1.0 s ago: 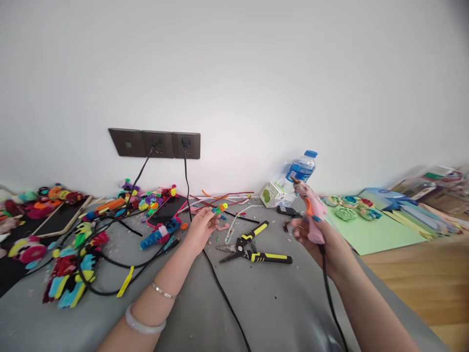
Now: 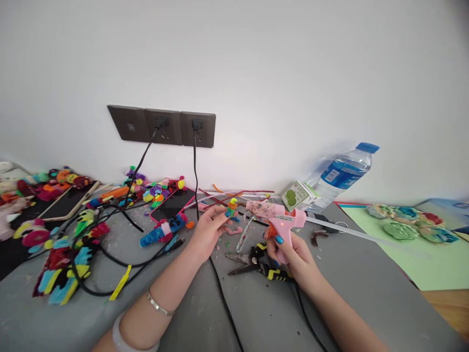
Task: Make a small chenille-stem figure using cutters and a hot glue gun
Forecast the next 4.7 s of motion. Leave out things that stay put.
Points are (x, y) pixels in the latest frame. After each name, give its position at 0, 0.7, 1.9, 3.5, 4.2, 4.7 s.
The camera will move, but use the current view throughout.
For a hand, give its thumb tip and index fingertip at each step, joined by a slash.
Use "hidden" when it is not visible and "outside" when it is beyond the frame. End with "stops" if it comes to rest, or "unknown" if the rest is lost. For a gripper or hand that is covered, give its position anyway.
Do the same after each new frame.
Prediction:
pink hot glue gun: (279, 219) (278, 220) (278, 218) (393, 278) (384, 283) (384, 283)
right hand: (277, 235)/(272, 249) (275, 236)/(271, 249) (275, 236)/(270, 246) (386, 287)/(400, 314) (244, 227)/(241, 228) (250, 215)/(251, 216)

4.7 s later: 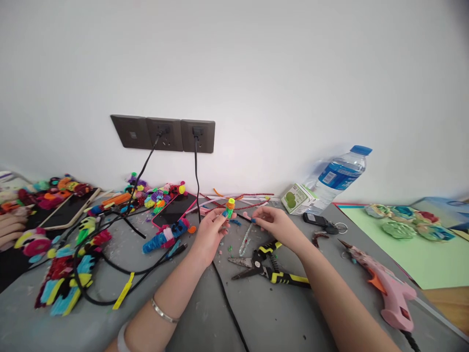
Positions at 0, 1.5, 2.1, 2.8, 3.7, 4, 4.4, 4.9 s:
small multicolored chenille figure: (230, 207) (239, 215) stops
left hand: (230, 212)/(227, 212) (238, 219)/(235, 219) stops

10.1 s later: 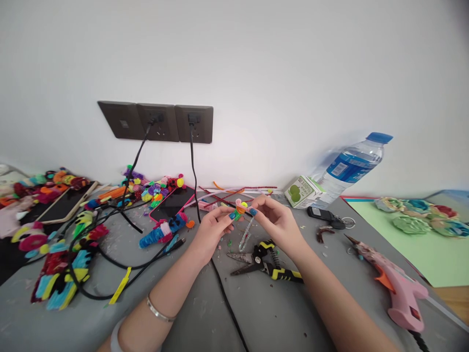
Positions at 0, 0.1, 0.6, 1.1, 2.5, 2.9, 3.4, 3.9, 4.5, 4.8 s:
right hand: (250, 209)/(251, 213) (250, 210)/(249, 213) (251, 209)/(250, 214) (253, 206)/(252, 213) (250, 208)/(256, 216) (258, 201)/(258, 210) (249, 208)/(251, 214) stops

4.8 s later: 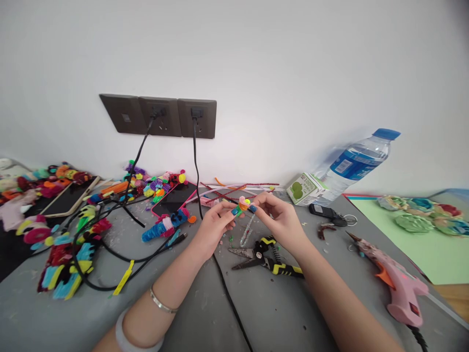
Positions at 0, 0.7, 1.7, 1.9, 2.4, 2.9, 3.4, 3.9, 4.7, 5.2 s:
left hand: (240, 209)/(237, 209) (238, 209)/(237, 209) (233, 212)/(227, 205) (234, 213)/(229, 206) (234, 213)/(229, 207) (232, 213)/(229, 207) (231, 213)/(230, 208) stops

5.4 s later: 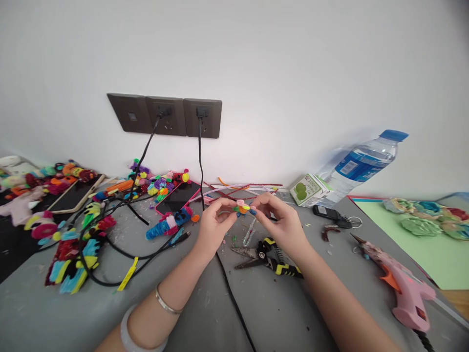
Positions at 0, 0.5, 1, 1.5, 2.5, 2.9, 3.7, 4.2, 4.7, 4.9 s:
small multicolored chenille figure: (242, 207) (244, 204) (243, 205) (243, 204) (234, 200) (232, 201) (214, 189) (263, 230) (254, 216) (254, 217)
dark red chenille stem: (262, 184) (262, 184) (262, 184) (262, 184) (262, 184) (262, 184) (262, 184) (262, 184) (252, 186) (267, 178)
left hand: (238, 214)/(238, 207) (242, 212)/(240, 209) (241, 213)/(235, 214) (241, 212)/(236, 211) (238, 207)/(229, 207) (238, 207)/(229, 202) (219, 197)/(208, 197) (251, 237)/(253, 237) (244, 226)/(251, 214) (244, 226)/(253, 217)
right hand: (254, 208)/(252, 210) (253, 204)/(253, 207) (252, 207)/(252, 209) (252, 206)/(251, 209) (249, 211)/(246, 215) (247, 220)/(242, 221) (254, 214)/(248, 211) (251, 214)/(243, 208) (278, 196)/(271, 188) (303, 191)/(298, 184)

